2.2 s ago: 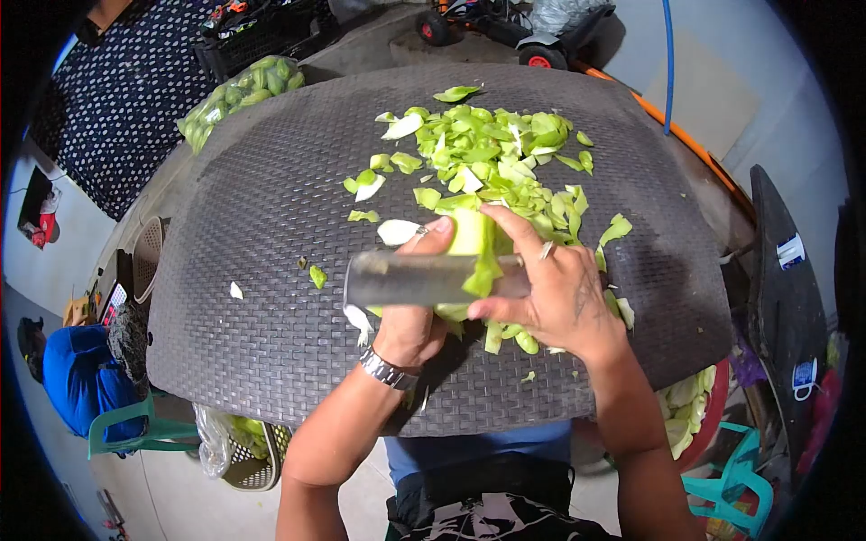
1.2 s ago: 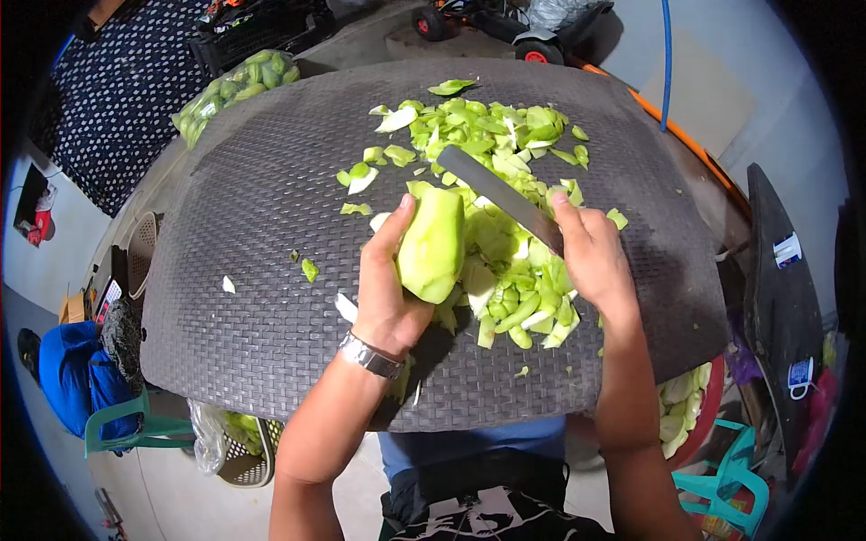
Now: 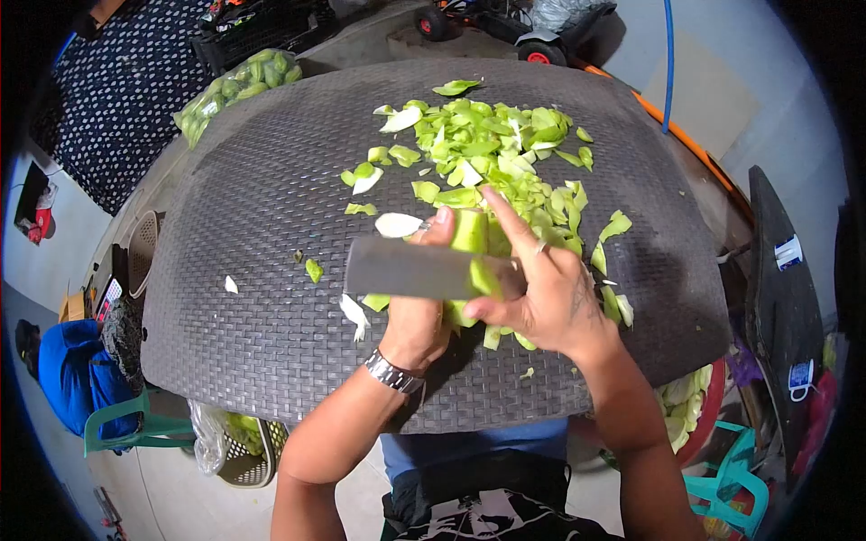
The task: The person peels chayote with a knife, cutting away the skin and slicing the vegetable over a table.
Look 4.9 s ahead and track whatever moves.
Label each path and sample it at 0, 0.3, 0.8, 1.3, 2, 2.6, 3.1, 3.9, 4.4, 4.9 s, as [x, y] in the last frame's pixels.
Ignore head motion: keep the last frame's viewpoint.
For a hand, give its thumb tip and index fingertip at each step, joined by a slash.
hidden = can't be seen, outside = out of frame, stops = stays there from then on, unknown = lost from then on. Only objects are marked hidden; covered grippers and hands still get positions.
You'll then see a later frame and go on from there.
wide-bladed steel knife: [433, 272] [422, 286] [486, 170] [418, 287] [405, 297] [402, 302] [416, 278] [417, 287] [453, 226] [461, 216]
partly peeled green chayote: [465, 250] [463, 253] [472, 272] [435, 241] [431, 249] [431, 247] [447, 244] [449, 249] [452, 282] [433, 252]
left hand: [435, 214]/[475, 224] [433, 209]/[474, 218] [447, 222]/[498, 236] [408, 209]/[451, 223] [403, 210]/[451, 206] [402, 212]/[454, 207] [404, 218]/[449, 212] [418, 216]/[457, 215] [420, 224]/[470, 223] [394, 196]/[439, 199]
right hand: [460, 318]/[498, 186] [450, 322]/[489, 195] [515, 217]/[518, 225] [448, 327]/[477, 209] [435, 335]/[448, 225] [434, 336]/[457, 216] [444, 318]/[473, 200] [445, 321]/[478, 190] [478, 272]/[505, 192] [488, 253]/[522, 199]

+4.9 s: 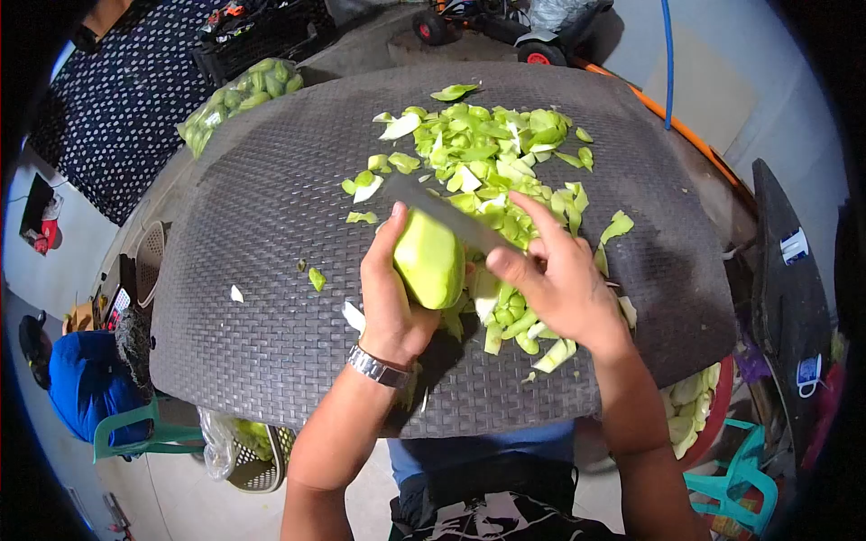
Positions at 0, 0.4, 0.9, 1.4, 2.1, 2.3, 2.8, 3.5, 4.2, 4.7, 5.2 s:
wide-bladed steel knife: [457, 223] [401, 316] [423, 282] [400, 317] [417, 298] [421, 294] [432, 266] [437, 234] [407, 311] [419, 297] [425, 295]
partly peeled green chayote: [430, 260] [425, 251] [444, 249] [428, 252] [437, 252] [444, 255] [453, 288] [451, 287] [436, 253] [444, 254] [450, 250]
left hand: [390, 206]/[435, 207] [396, 209]/[448, 211] [413, 224]/[452, 216] [398, 213]/[444, 210] [405, 214]/[447, 210] [409, 217]/[450, 213] [426, 225]/[461, 225] [426, 244]/[469, 240] [415, 210]/[456, 213] [419, 218]/[446, 211] [422, 211]/[460, 213]
right hand: [483, 260]/[519, 204] [431, 349]/[452, 229] [445, 326]/[472, 206] [426, 350]/[456, 217] [443, 330]/[472, 200] [443, 325]/[477, 192] [461, 299]/[492, 216] [475, 255]/[495, 219] [436, 354]/[464, 221] [443, 332]/[470, 200] [451, 325]/[481, 193]

